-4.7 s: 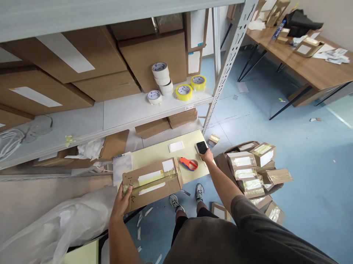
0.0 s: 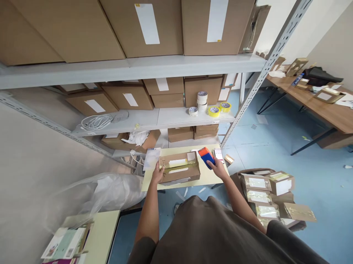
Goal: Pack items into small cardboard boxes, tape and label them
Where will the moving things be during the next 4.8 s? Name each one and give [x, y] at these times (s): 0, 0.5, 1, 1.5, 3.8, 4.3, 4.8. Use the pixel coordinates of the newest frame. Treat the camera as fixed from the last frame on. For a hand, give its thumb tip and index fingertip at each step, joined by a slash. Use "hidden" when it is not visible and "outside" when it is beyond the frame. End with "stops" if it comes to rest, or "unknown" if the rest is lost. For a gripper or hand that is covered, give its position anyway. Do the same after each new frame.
small cardboard box: [179, 168] [188, 171] [189, 170] [185, 171] [185, 174] stops
orange and blue tape dispenser: [207, 158] [199, 162] [198, 164] [197, 164] [189, 170] [198, 170] [197, 169]
left hand: [166, 164]/[161, 159] [175, 167]/[169, 161] [175, 167]/[170, 161] [171, 169]/[166, 163] [165, 169]/[168, 171] [160, 170]/[163, 172] unknown
right hand: [207, 161]/[211, 163] [200, 165]/[203, 167] [199, 167]/[203, 170] [197, 167]/[200, 169] [187, 173]/[193, 173] [195, 172]/[202, 171] [195, 172]/[201, 171]

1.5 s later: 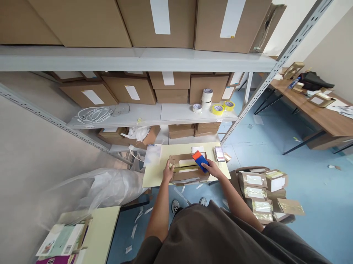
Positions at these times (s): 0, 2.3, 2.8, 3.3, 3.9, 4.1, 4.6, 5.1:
orange and blue tape dispenser: [201, 161] [192, 168] [201, 167] [200, 166] [214, 164] [222, 164] [220, 167] [219, 168]
left hand: [173, 166]/[168, 160] [168, 166]/[171, 168] [163, 166]/[165, 169] unknown
right hand: [201, 164]/[204, 166] [191, 170]/[197, 170] [199, 169]/[206, 169] [198, 169]/[204, 168] [211, 167]/[217, 166] [223, 167]/[228, 166] [218, 168]/[221, 165] [218, 171]/[219, 169]

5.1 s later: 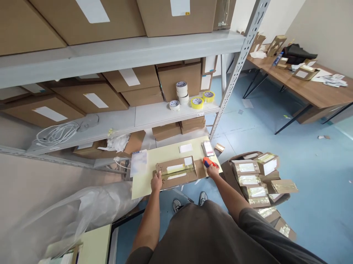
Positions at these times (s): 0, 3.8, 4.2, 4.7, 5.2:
small cardboard box: [177, 172] [171, 159] stops
left hand: [160, 171]/[159, 173] [155, 168]/[150, 164] [163, 167]/[162, 161] [165, 166]/[162, 158] [158, 163]/[159, 167]
right hand: [209, 168]/[210, 166] [193, 160]/[197, 156] [181, 162]/[181, 157] [189, 160]/[190, 156] [192, 153]/[189, 154]

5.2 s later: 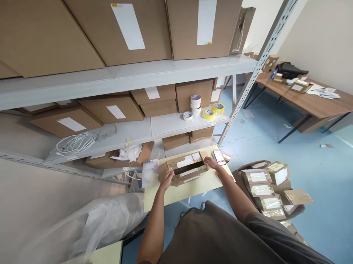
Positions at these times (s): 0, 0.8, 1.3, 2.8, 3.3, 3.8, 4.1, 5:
white plastic packet: [151, 173] hidden hidden [152, 172] [146, 174] [142, 167] [177, 160] [191, 170]
left hand: [175, 171]/[175, 176] [180, 185]/[180, 182] [178, 182]/[178, 182] [147, 181]/[147, 178] [140, 184]/[140, 177] [133, 178]/[135, 171] [169, 167]/[168, 164] [166, 176]/[161, 172]
right hand: [206, 161]/[203, 162] [196, 157]/[190, 149] [196, 156]/[193, 156] unknown

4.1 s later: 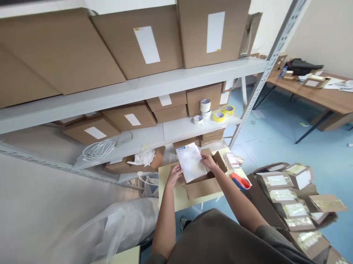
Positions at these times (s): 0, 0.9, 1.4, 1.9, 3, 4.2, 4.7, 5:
small cardboard box: [204, 180] [201, 174] [203, 174] [194, 175] [190, 174] [196, 174] [198, 174] [200, 175]
orange and blue tape dispenser: [240, 182] [240, 182] [240, 182] [240, 182] [240, 182] [239, 178] [237, 175] [223, 167]
white plastic packet: [191, 162] [206, 172] [206, 172] [206, 172] hidden hidden hidden hidden
left hand: [184, 169]/[182, 167] [181, 178]/[175, 174] [200, 199]/[196, 181] [187, 199]/[183, 187] [173, 162]/[173, 162] [185, 171]/[181, 170] [186, 171]/[180, 170] [187, 172]/[178, 168]
right hand: [202, 162]/[197, 156] [210, 156]/[205, 150] [222, 170]/[221, 163] [212, 186]/[208, 175] [208, 176]/[211, 170] [237, 184]/[238, 183] [236, 180]/[236, 179] [225, 172]/[225, 171]

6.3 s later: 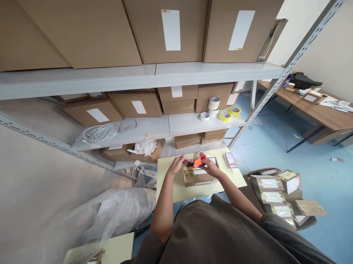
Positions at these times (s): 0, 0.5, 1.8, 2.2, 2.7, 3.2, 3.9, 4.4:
orange and blue tape dispenser: [197, 162] [201, 165] [204, 166] [215, 166] [217, 166] [216, 166] [233, 165] [232, 167]
left hand: [186, 156]/[190, 162] [192, 160]/[193, 162] [179, 159]/[181, 161] [171, 162]/[170, 166] [182, 168]/[181, 173] [181, 168]/[180, 169] [185, 165]/[187, 169] [186, 165]/[187, 169]
right hand: [200, 166]/[200, 166] [201, 170]/[203, 166] [206, 167]/[209, 166] [215, 167]/[220, 167] [215, 166]/[222, 167] [216, 167]/[221, 168] [230, 164]/[236, 166] [231, 167]/[237, 168]

